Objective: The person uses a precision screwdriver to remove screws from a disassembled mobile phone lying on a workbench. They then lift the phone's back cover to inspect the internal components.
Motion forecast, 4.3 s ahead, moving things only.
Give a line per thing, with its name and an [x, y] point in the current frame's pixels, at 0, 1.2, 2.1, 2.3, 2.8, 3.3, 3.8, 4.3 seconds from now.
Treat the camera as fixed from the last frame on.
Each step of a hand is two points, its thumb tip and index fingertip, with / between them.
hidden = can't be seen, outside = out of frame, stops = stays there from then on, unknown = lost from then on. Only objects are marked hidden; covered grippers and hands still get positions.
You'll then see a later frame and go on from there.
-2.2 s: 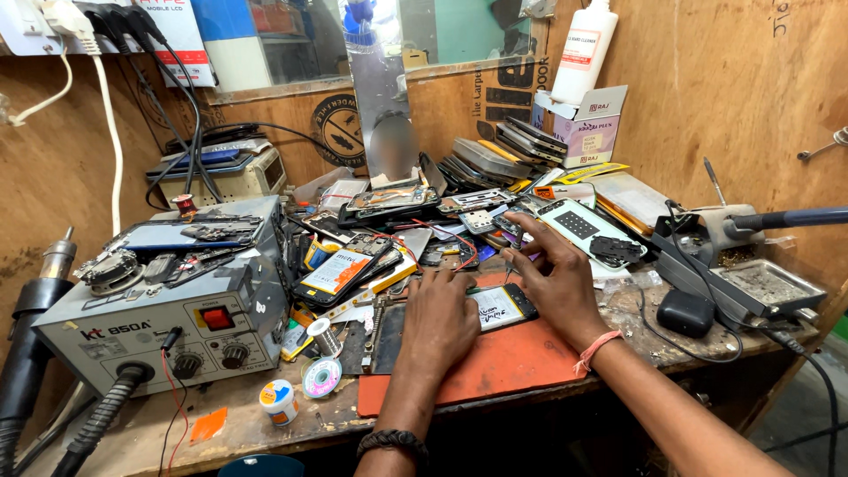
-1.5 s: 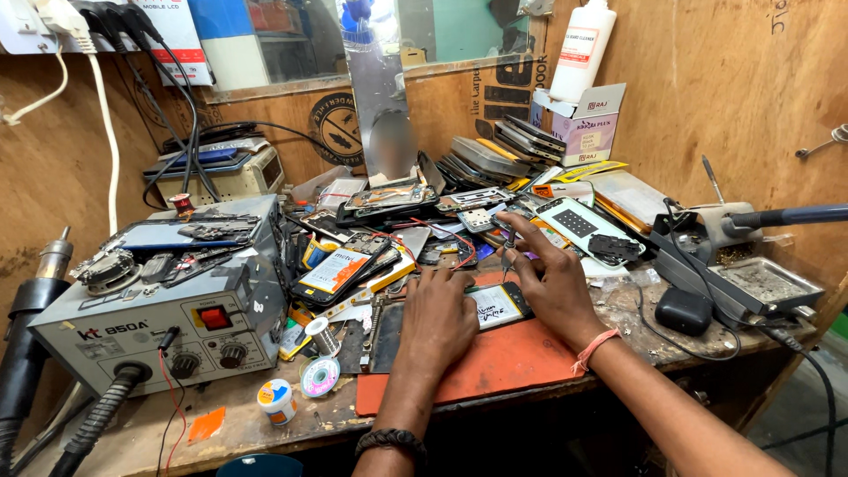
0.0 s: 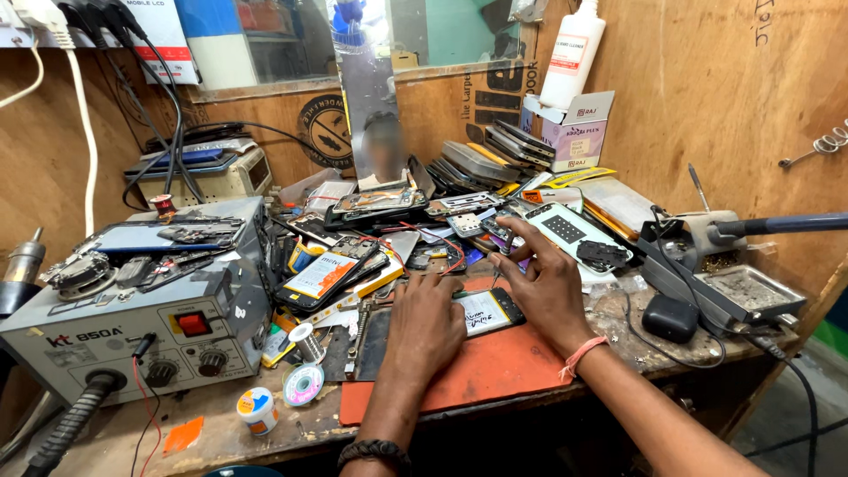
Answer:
right hand: [493, 261]/[500, 217] [493, 260]/[494, 215] [489, 260]/[500, 212] [489, 260]/[498, 213] [489, 257]/[481, 211] stops

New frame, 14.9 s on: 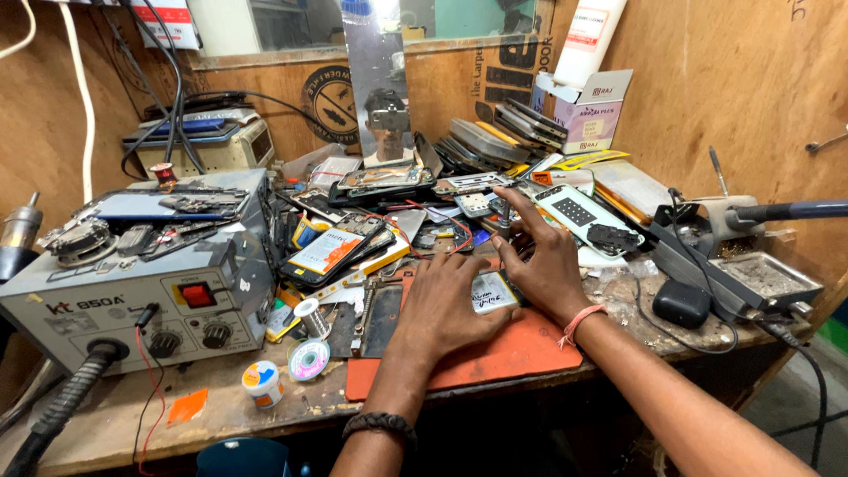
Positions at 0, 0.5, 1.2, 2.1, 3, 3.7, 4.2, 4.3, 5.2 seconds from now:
precision screwdriver: [504, 228] [523, 231] [518, 231] stops
left hand: [514, 315]/[485, 265] [510, 311]/[491, 279] [511, 312]/[492, 282] [511, 311]/[492, 282] [493, 317]/[493, 278] stops
right hand: [497, 242]/[500, 187] [515, 233]/[522, 194] [506, 235]/[514, 195] [502, 238]/[499, 196] [501, 244]/[503, 198] [498, 237]/[500, 196] [495, 238]/[504, 200] stops

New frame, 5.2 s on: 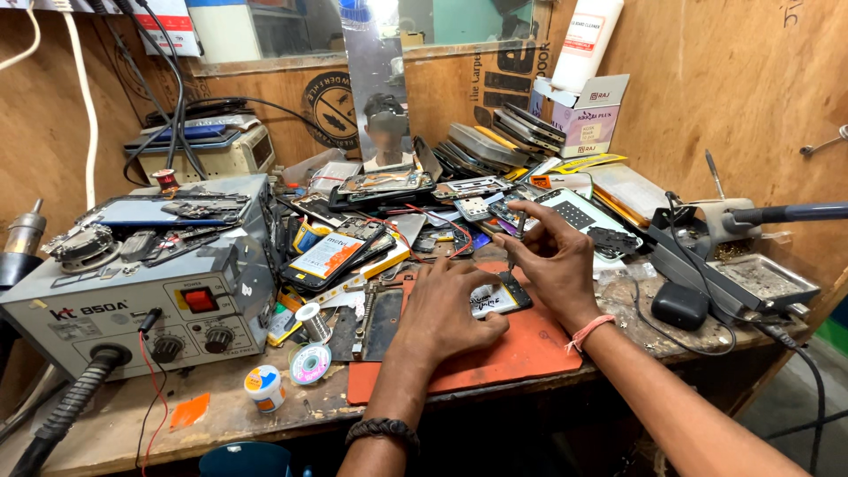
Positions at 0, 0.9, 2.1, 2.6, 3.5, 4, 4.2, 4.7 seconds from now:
precision screwdriver: [517, 238] [522, 239] [542, 245] [537, 246] [523, 245] [522, 245] [522, 245] [532, 242]
right hand: [499, 241]/[508, 204] [500, 244]/[516, 204] [531, 249]/[545, 203] [530, 246]/[541, 204] [518, 256]/[515, 207] [508, 254]/[513, 209] [506, 252]/[515, 202] [520, 248]/[535, 208]

